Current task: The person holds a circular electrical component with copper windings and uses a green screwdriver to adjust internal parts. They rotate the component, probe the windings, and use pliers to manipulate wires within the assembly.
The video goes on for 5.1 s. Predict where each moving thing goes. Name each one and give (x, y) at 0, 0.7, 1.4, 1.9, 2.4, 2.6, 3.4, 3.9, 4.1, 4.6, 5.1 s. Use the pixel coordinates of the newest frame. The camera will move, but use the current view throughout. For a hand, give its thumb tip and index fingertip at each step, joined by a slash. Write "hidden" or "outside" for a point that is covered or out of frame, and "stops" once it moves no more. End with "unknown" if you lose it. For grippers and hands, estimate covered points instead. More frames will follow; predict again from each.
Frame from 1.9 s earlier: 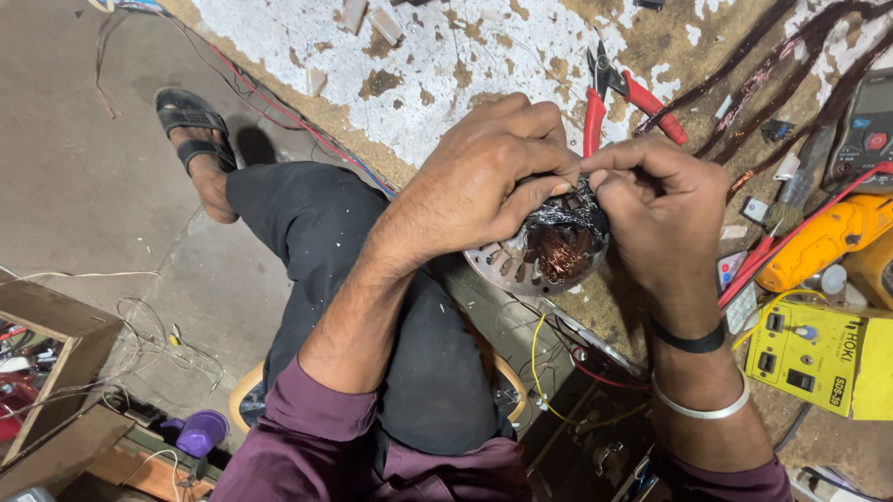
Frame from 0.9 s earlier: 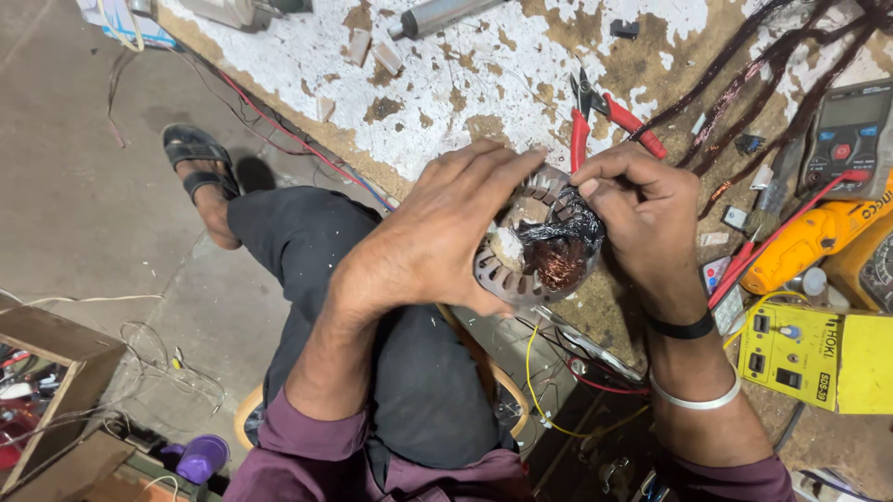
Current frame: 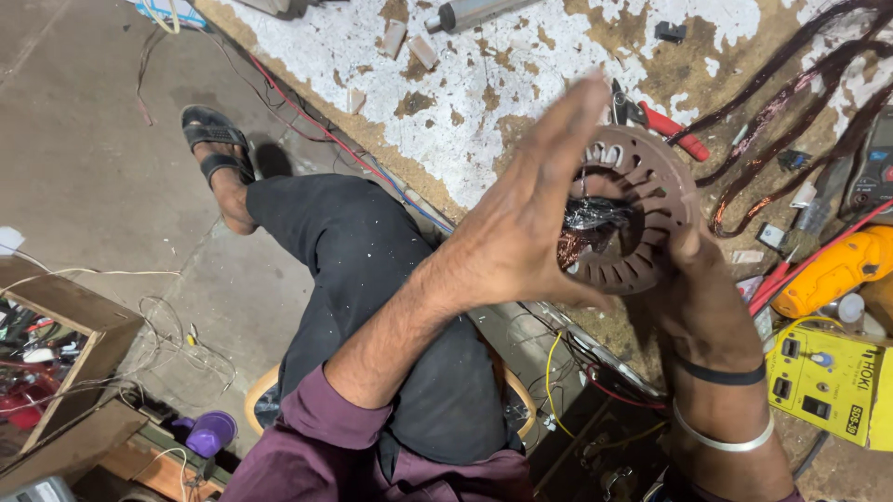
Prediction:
round brown stator with copper windings: (618, 212) (627, 210) (632, 204) (630, 208) (627, 199) (623, 198) (599, 177) (587, 166) (591, 176) (629, 181) (664, 184)
red-handled cutting pliers: (635, 116) (635, 116) (635, 116) (635, 116) (635, 116) (635, 116) (635, 116) (635, 116) (635, 116) (635, 116) outside
bundle of dark copper wire loops: (788, 109) (788, 109) (788, 109) (788, 109) (788, 109) (788, 109) (788, 109) (788, 109) (788, 109) (788, 109) outside
left hand: (611, 312)/(594, 104) (619, 293)/(591, 104) (623, 287)/(602, 100) (609, 301)/(602, 102) (611, 294)/(575, 115) (606, 286)/(567, 128) (587, 209)/(558, 145) (550, 164)/(523, 164) (554, 174)/(529, 171) (591, 182)/(576, 170) (625, 203)/(624, 188)
right hand: (692, 235)/(627, 146) (609, 264)/(616, 141) (622, 248)/(613, 143) (636, 256)/(620, 159) (638, 237)/(622, 204) (638, 239)/(622, 174) (588, 226)/(613, 123) (672, 192)/(660, 102) (668, 135)/(736, 66) (677, 139)/(726, 91) (837, 135)/(879, 97)

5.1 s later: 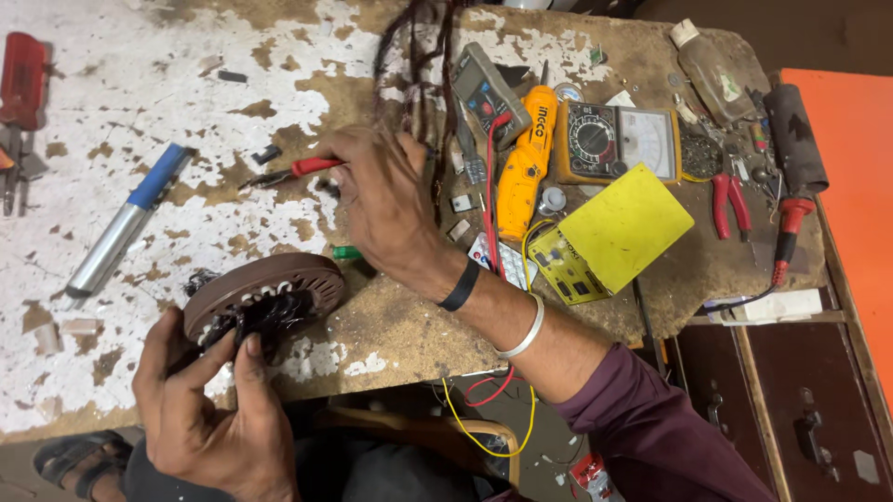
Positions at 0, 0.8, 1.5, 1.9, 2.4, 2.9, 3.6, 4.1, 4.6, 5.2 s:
round brown stator with copper windings: (265, 300) (181, 335) (188, 346) (194, 346) (202, 351) (202, 350) (204, 358) (238, 339) (262, 339) (245, 357)
red-handled cutting pliers: (296, 172) (304, 304) (270, 365) (278, 361) (292, 362) (248, 392) (276, 255) (217, 272) stops
bundle of dark copper wire loops: (419, 77) (290, 188) (91, 311) stops
left hand: (250, 336)/(230, 333) (184, 362)/(161, 360) (230, 371)/(192, 372) (238, 375)/(203, 375) (243, 379)/(209, 376) (236, 378)/(207, 376) (231, 375)/(193, 383) (208, 404)/(205, 380) (237, 391)/(237, 394) (314, 382)/(140, 349)
right hand: (349, 172)/(334, 144) (297, 346)/(258, 309) (289, 394)/(273, 395) (272, 388)/(283, 395) (292, 421)/(303, 397) (290, 449)/(303, 411) (287, 255)/(299, 209) (272, 278)/(248, 283) (289, 283)/(267, 283) (277, 320)/(280, 318)

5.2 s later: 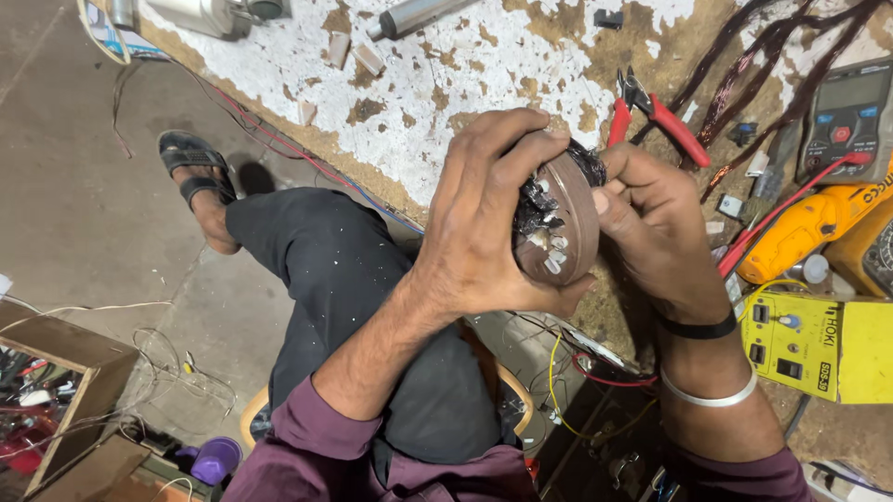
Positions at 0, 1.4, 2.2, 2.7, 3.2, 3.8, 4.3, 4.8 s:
round brown stator with copper windings: (555, 209) (551, 191) (547, 198) (552, 196) (496, 163) (500, 165) (526, 174) (552, 174)
left hand: (582, 278)/(555, 139) (552, 243)/(549, 158) (562, 242)/(551, 160) (573, 230)/(543, 161) (481, 159)/(471, 130) (455, 134)/(469, 126) (535, 210)/(501, 117) (559, 211)/(542, 128)
right hand: (601, 199)/(586, 197) (583, 206)/(601, 205) (571, 216)/(593, 215) (566, 214)/(602, 212) (538, 235)/(584, 244) (700, 107)/(645, 162) (492, 238)/(587, 129) (555, 187)/(612, 153)

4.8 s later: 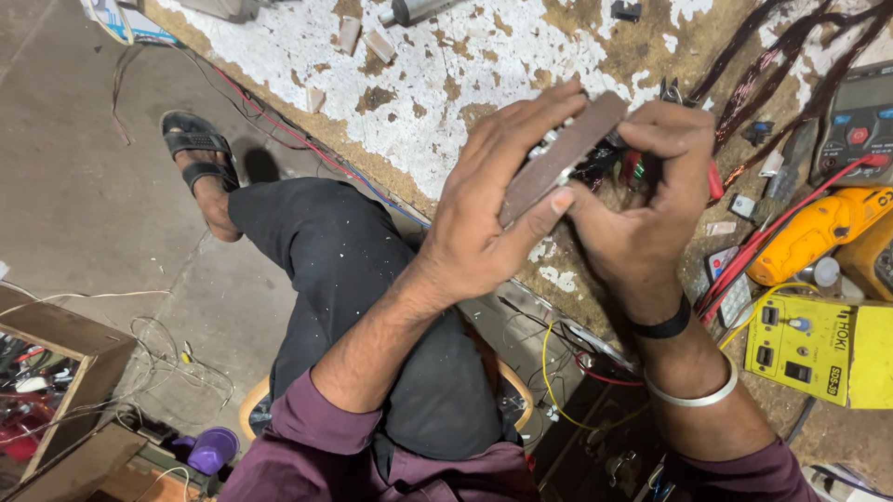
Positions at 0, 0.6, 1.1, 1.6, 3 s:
round brown stator with copper windings: (565, 160) (542, 144) (577, 143) (521, 128) (481, 132)
green screwdriver: (638, 170) hidden hidden hidden (673, 145)
left hand: (573, 200)/(558, 111) (571, 212)/(501, 78) (541, 222)/(567, 137) (550, 187)/(528, 145) (475, 191)/(489, 111)
right hand: (566, 174)/(629, 140) (527, 184)/(573, 130) (592, 155)/(606, 150) (574, 158)/(584, 144) (683, 136)/(711, 144)

